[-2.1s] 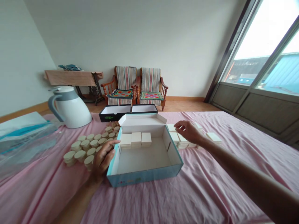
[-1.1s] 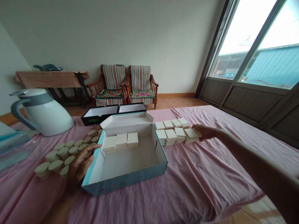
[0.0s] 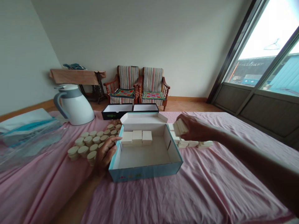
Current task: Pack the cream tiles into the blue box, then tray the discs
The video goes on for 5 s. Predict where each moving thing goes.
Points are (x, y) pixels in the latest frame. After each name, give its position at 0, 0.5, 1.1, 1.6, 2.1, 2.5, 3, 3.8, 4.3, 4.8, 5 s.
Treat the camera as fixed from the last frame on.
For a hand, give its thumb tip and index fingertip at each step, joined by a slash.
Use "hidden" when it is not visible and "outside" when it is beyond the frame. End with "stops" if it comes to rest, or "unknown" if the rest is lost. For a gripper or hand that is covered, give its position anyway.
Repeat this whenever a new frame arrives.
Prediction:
stack of square cream tiles: (181, 128) (154, 138) (154, 139) (156, 138) stops
stack of square cream tiles: (206, 144) (206, 144) (206, 144) (206, 144) (206, 144) (206, 144) (206, 144) (206, 144) (201, 141) stops
right hand: (183, 135)/(180, 125) (160, 145)/(156, 135) (158, 145)/(157, 136) (162, 153)/(159, 155) unknown

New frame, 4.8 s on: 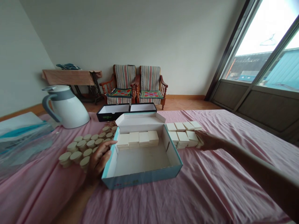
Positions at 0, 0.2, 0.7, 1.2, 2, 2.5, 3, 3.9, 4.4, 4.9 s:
stack of square cream tiles: (199, 141) (199, 140) (201, 133) (123, 158) (123, 161) (121, 159) (122, 159) (119, 157) stops
right hand: (200, 147)/(190, 136) (200, 148)/(191, 136) (203, 140)/(199, 131) (131, 167)/(125, 153) (137, 165)/(138, 160) (126, 174)/(124, 170) (126, 178)/(133, 173) (126, 171)/(134, 171) (120, 167)/(134, 167) (121, 166)/(118, 148)

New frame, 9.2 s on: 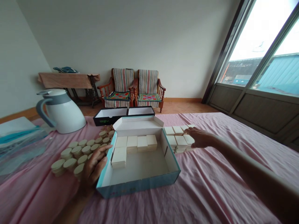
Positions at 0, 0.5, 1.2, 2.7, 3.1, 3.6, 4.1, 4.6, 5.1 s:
stack of square cream tiles: (189, 141) (189, 143) (189, 145) (136, 162) (132, 164) (134, 164) (132, 157) (133, 157) (131, 158)
right hand: (193, 147)/(183, 135) (190, 148)/(182, 135) (191, 154)/(183, 141) (143, 171)/(135, 157) (137, 175)/(129, 160) (146, 173)/(144, 184) (140, 171)/(136, 180) (147, 160)/(145, 158) (145, 157)/(142, 157)

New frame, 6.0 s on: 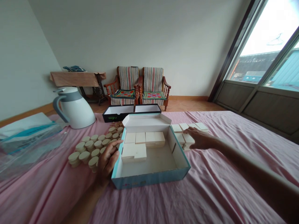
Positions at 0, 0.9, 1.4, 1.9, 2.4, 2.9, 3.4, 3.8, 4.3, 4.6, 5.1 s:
stack of square cream tiles: (188, 141) (186, 143) (189, 144) (163, 147) (152, 156) (155, 157) (153, 153) (152, 151) (151, 148) stops
right hand: (192, 147)/(184, 135) (187, 152)/(183, 142) (191, 150)/(186, 142) (168, 155)/(162, 142) (157, 166)/(149, 152) (172, 167)/(169, 180) unknown

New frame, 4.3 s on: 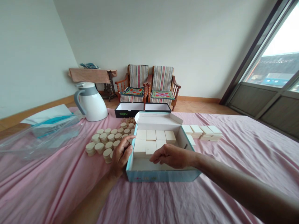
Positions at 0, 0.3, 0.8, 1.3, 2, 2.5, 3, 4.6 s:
stack of square cream tiles: (191, 141) (191, 141) (191, 141) (192, 140) (189, 140) (189, 141) hidden (175, 150)
right hand: (162, 159)/(152, 164) (162, 156)/(152, 158) (200, 137)/(195, 130) (192, 148)/(186, 135) (186, 147)/(184, 138) (186, 148)/(184, 139) (185, 149)/(184, 144) (181, 159)/(174, 147)

